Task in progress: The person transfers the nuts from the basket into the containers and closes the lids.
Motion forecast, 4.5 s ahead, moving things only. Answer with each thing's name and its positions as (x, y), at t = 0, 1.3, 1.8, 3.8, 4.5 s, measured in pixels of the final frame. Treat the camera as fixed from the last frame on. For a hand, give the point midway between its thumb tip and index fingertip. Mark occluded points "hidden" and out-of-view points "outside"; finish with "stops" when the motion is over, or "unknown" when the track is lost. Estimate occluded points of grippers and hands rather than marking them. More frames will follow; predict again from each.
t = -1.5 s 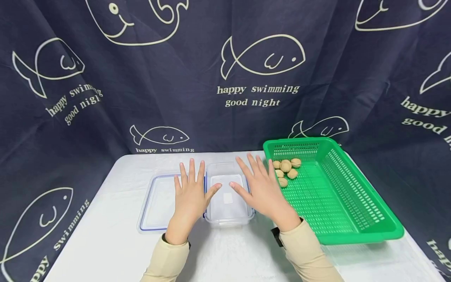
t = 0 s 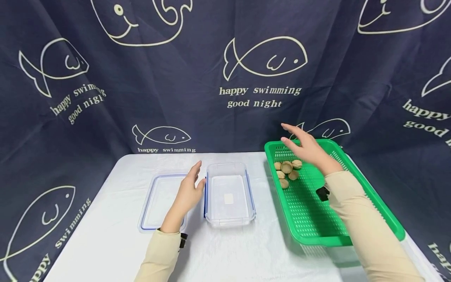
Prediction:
walnut: (297, 164) (297, 164) (297, 164) (295, 150) (282, 141)
left hand: (206, 170) (209, 186) stops
right hand: (287, 132) (305, 155) (303, 162) (302, 149) (289, 141)

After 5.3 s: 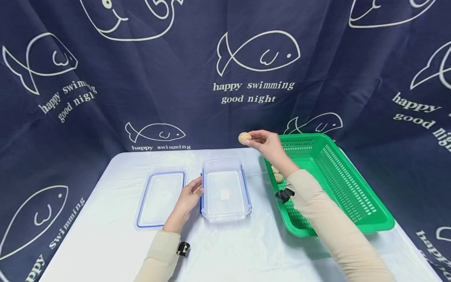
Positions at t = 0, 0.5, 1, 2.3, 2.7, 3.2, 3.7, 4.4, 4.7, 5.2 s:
walnut: (245, 138) (226, 151) (216, 172) (213, 203) (212, 204) stops
right hand: (251, 138) (232, 152) (221, 173) (218, 204) (217, 205) (216, 204) (215, 189) (245, 144) (265, 138) (281, 145)

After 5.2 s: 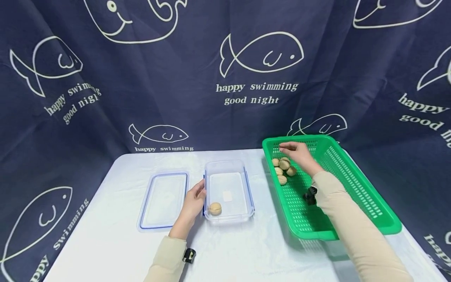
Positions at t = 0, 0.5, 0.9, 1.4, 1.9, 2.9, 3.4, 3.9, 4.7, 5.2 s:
walnut: (284, 164) (284, 164) (284, 164) (285, 163) (286, 162) (278, 147) (264, 143) (249, 141) (227, 147) (219, 160)
right hand: (285, 147) (291, 157) (290, 162) (290, 165) (291, 163) (284, 146) (270, 143) (254, 142) (232, 148) (224, 162)

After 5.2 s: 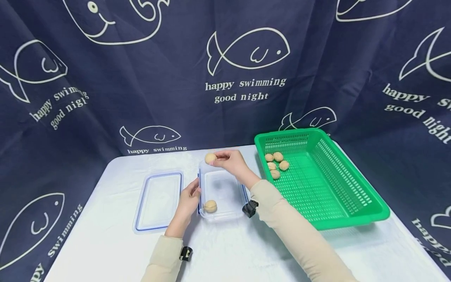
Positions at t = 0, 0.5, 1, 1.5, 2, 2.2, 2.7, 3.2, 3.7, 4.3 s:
walnut: (211, 158) (208, 178) (210, 188) (209, 194) stops
right hand: (215, 160) (212, 179) (215, 190) (214, 195) (214, 193) (215, 189) (212, 168) (222, 138) (253, 121) (283, 127)

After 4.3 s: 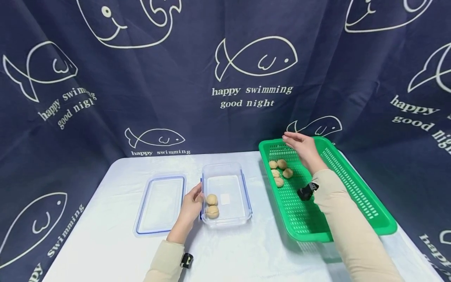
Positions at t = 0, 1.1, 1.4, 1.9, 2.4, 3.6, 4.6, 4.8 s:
walnut: (288, 173) (288, 173) (287, 173) (287, 173) (288, 170) (280, 151) (235, 149) (224, 152)
right hand: (289, 134) (295, 165) (294, 170) (292, 171) (294, 168) (286, 149) (242, 148) (230, 150)

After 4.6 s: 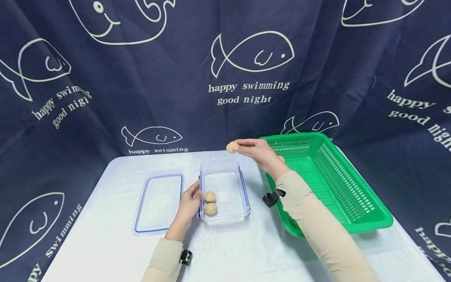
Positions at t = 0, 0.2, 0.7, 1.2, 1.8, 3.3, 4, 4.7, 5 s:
walnut: (232, 146) (221, 150) (211, 163) (211, 180) (210, 186) stops
right hand: (239, 145) (228, 148) (217, 162) (215, 179) (215, 185) (219, 155) (266, 132) (290, 149) (291, 157)

